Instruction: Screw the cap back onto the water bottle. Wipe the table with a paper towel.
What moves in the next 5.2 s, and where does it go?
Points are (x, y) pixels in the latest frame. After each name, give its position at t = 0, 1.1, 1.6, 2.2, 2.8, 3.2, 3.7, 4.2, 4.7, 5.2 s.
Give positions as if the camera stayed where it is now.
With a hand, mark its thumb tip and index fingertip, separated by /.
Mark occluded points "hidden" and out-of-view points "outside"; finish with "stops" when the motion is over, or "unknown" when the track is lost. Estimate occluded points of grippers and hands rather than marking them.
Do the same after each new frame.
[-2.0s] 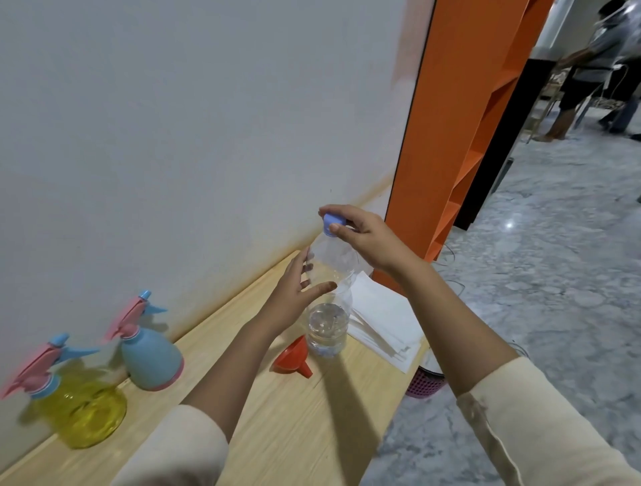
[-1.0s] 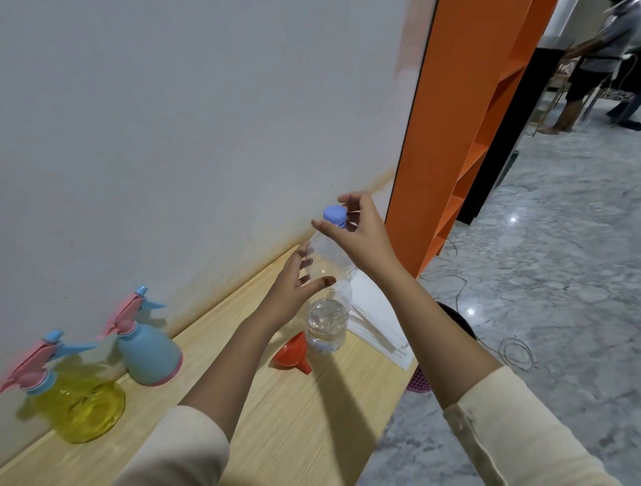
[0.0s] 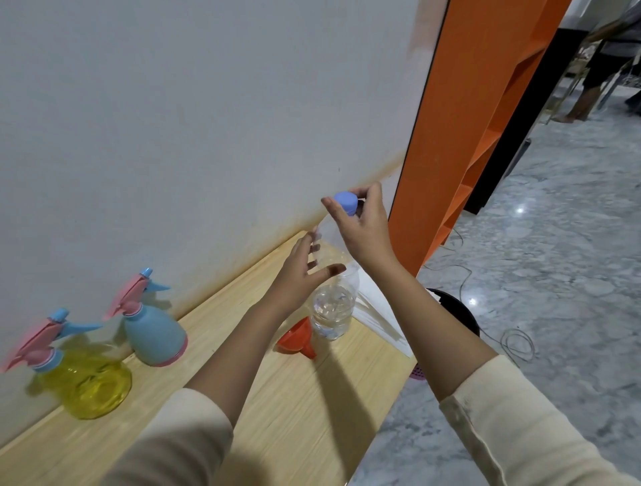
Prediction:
clear plastic water bottle: (338, 271) (337, 266) (300, 245) (241, 214) (242, 215) (238, 222) stops
blue bottle cap: (346, 203) (343, 205) (285, 180) (224, 159) stops
red plastic funnel: (297, 339) (306, 335) (277, 310) (229, 307) (218, 308) stops
white paper towel sheet: (377, 301) (377, 301) (377, 301) (377, 301) (377, 301) (377, 301) (377, 301) (412, 244) (415, 236) (429, 209)
left hand: (343, 263)/(320, 227) (304, 340)/(304, 312) (267, 310)/(265, 299) (251, 305)/(226, 302) (229, 303)/(202, 299) (230, 293)/(204, 296) (368, 288)/(366, 277) (378, 301)/(378, 293) (376, 288)/(377, 285) (373, 258)/(372, 259)
right hand: (324, 197)/(346, 196) (325, 295)/(355, 235) (294, 269)/(316, 217) (235, 237)/(256, 194) (237, 248)/(249, 214) (256, 240)/(267, 211) (382, 289)/(384, 284) (387, 309)/(386, 307) (397, 290)/(396, 295) (420, 268)/(414, 266)

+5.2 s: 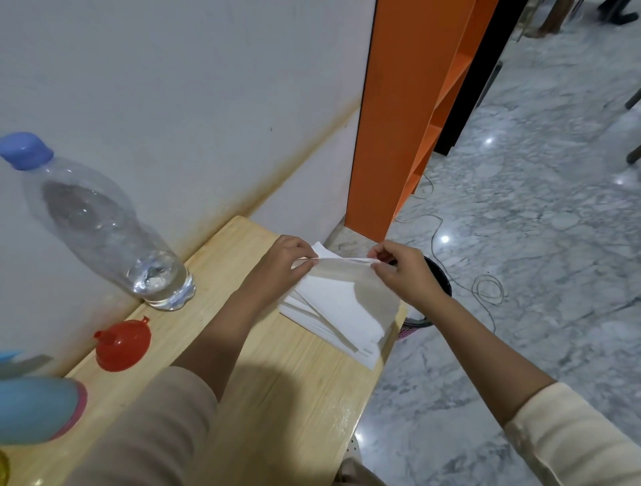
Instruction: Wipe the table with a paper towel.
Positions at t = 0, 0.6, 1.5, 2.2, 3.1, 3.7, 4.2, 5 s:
white paper towel sheet: (343, 269) (245, 265) (226, 371) (179, 359) (150, 448) outside outside outside
left hand: (315, 258)/(316, 257) (199, 318)/(205, 305) (141, 461)/(108, 438) (142, 456)/(108, 439) outside outside outside outside
right hand: (376, 264)/(368, 262) (281, 291)/(272, 292) (184, 385)/(229, 335) (143, 384)/(154, 329) outside/(118, 442) outside outside outside

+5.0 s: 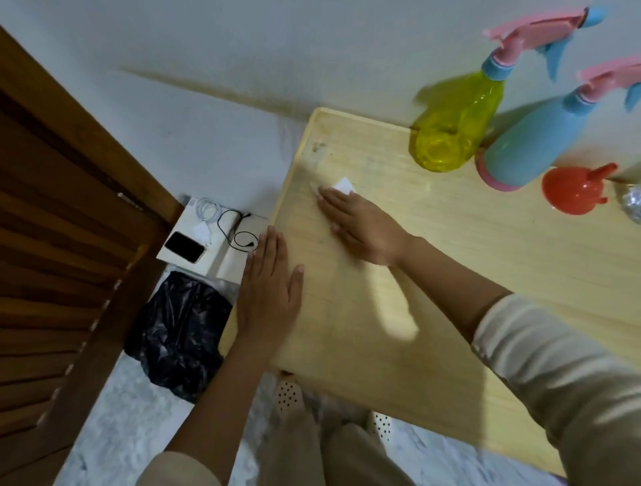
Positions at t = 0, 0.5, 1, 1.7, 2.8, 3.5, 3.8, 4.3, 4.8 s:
white paper towel sheet: (339, 190) (426, 239) (537, 319) (432, 332) (525, 416) (549, 457) outside outside outside
left hand: (300, 265)/(277, 231) (327, 287)/(289, 257) (327, 302)/(292, 263) (324, 338)/(289, 294) (429, 404)/(401, 342) (443, 401)/(426, 357) outside outside outside
right hand: (329, 224)/(324, 202) (428, 276)/(410, 245) (500, 326)/(528, 308) (420, 376)/(415, 331) (486, 443)/(550, 364) (543, 467)/(553, 439) outside outside outside

